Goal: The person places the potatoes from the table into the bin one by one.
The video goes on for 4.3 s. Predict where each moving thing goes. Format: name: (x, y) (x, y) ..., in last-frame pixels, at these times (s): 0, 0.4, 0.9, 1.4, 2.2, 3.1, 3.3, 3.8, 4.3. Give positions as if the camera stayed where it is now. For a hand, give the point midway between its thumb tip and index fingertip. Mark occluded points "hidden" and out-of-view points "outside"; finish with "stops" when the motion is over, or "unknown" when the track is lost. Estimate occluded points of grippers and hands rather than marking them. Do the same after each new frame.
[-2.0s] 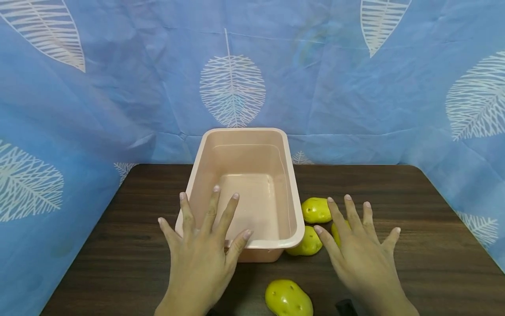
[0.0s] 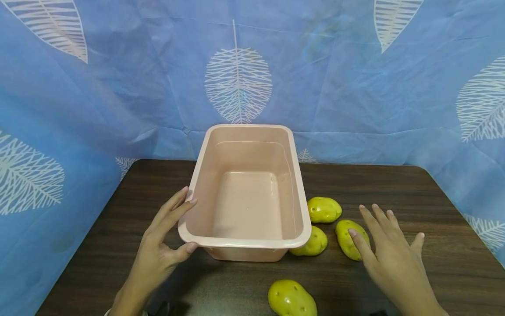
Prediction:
right hand: (360, 218) (362, 221) (362, 224) (360, 226) (356, 230) (351, 231) (349, 231) (348, 233) (347, 235)

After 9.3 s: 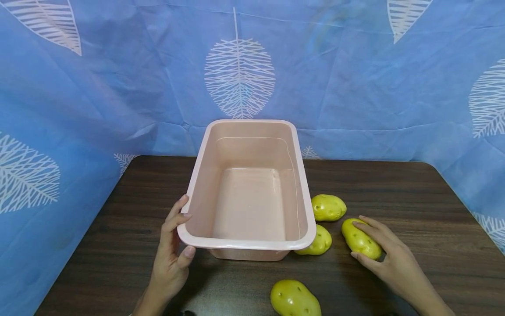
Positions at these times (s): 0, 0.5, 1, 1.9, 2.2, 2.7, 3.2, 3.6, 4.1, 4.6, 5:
yellow potato: (361, 239) (363, 238) (363, 237) (369, 231) (370, 229) (369, 221) (367, 212) (361, 202) (354, 192) (347, 184) (342, 179)
right hand: (356, 238) (359, 238) (360, 238) (368, 233) (369, 232) (369, 224) (368, 216) (361, 206) (351, 196) (346, 189) (341, 185)

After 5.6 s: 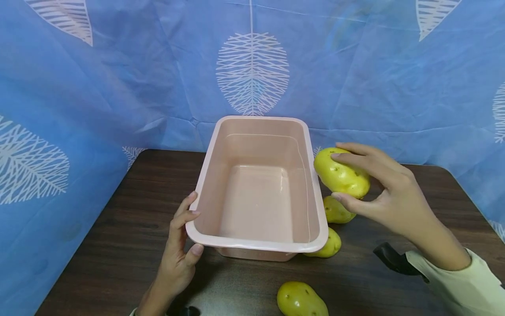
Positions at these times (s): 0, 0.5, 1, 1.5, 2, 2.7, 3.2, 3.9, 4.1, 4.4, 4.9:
yellow potato: (342, 174) (333, 165) (322, 157) (313, 149) (305, 143) (296, 135) (290, 132) (280, 126) (277, 125) (271, 122) (264, 121)
right hand: (342, 179) (332, 172) (321, 162) (312, 153) (303, 147) (292, 136) (286, 129) (277, 120) (274, 118) (269, 116) (261, 114)

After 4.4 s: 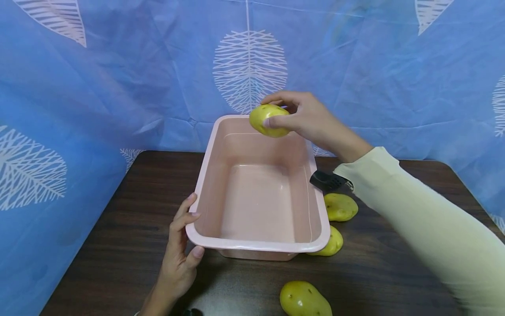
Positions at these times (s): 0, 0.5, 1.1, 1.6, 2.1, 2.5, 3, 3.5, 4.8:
yellow potato: (270, 120) (262, 120) (254, 121) (248, 126) (243, 132) (242, 141) (241, 144) (240, 143) (273, 183)
right hand: (268, 114) (260, 113) (252, 113) (247, 118) (242, 127) (241, 135) stops

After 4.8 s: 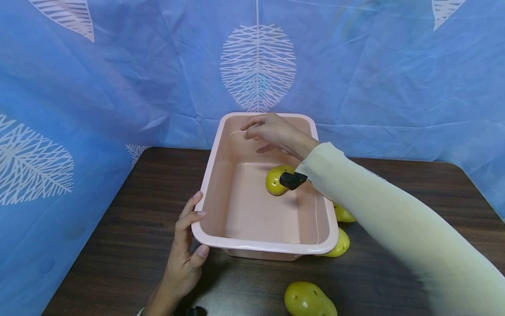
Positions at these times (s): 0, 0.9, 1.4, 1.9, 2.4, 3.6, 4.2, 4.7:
right hand: (247, 133) (250, 134) (256, 133) (269, 129) (288, 127) (363, 134) (386, 150) (382, 163)

